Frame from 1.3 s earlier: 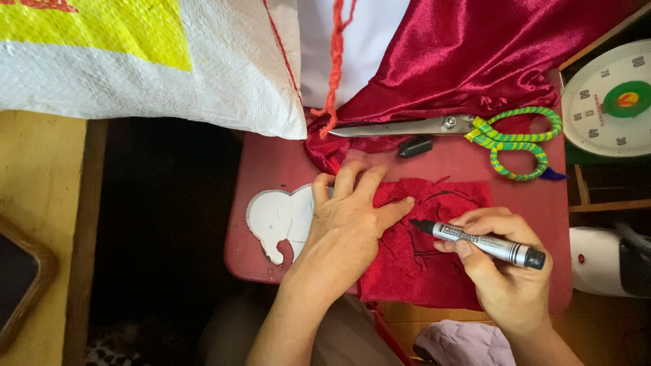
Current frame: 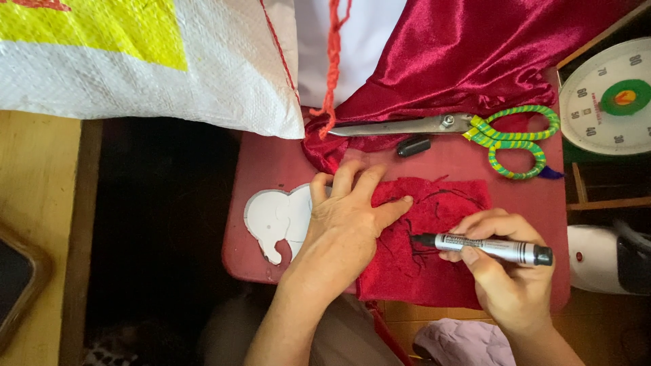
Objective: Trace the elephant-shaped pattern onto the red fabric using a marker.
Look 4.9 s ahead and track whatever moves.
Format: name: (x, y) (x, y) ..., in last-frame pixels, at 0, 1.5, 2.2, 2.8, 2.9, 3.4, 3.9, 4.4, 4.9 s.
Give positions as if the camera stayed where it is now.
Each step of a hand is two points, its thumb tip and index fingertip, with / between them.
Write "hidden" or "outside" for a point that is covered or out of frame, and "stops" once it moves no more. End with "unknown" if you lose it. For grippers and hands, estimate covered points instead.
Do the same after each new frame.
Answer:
black and silver marker: (483, 248) (597, 215) (598, 213) (590, 214) (589, 215) (588, 216) (587, 215) (584, 216) (581, 215)
left hand: (365, 224)/(409, 201) outside/(425, 343) outside outside/(370, 361) (355, 364)/(371, 355) (357, 353)/(375, 338) (361, 351)/(379, 338) (361, 354)/(379, 341) (365, 331)/(345, 319)
right hand: (465, 247)/(471, 237) (586, 213)/(607, 205) (592, 212)/(608, 208) (585, 208)/(601, 209) (583, 209)/(601, 209) (582, 211)/(599, 209) (580, 209)/(598, 208) stops

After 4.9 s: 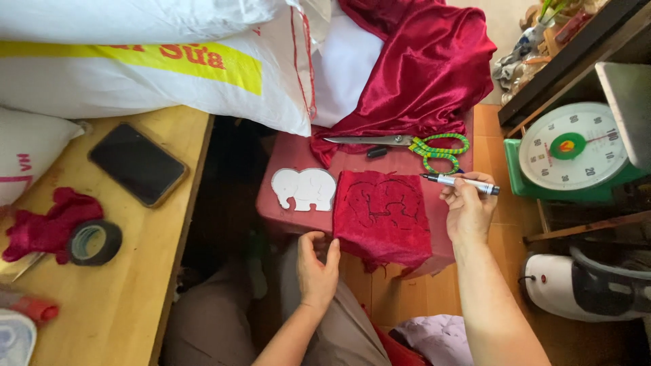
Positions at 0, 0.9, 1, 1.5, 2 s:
black and silver marker: (461, 183) (436, 203) (442, 206) (473, 203) (455, 208)
black marker cap: (376, 151) (376, 151) (376, 151) (387, 153) (400, 193)
left hand: (335, 244)/(325, 238) (338, 181)/(339, 174) (354, 163)/(355, 156) (388, 160)/(387, 151) (399, 199)/(404, 189)
right hand: (458, 181)/(467, 178) (438, 214)/(445, 204) (447, 218)/(453, 208) (474, 212)/(480, 202) (453, 216)/(462, 203)

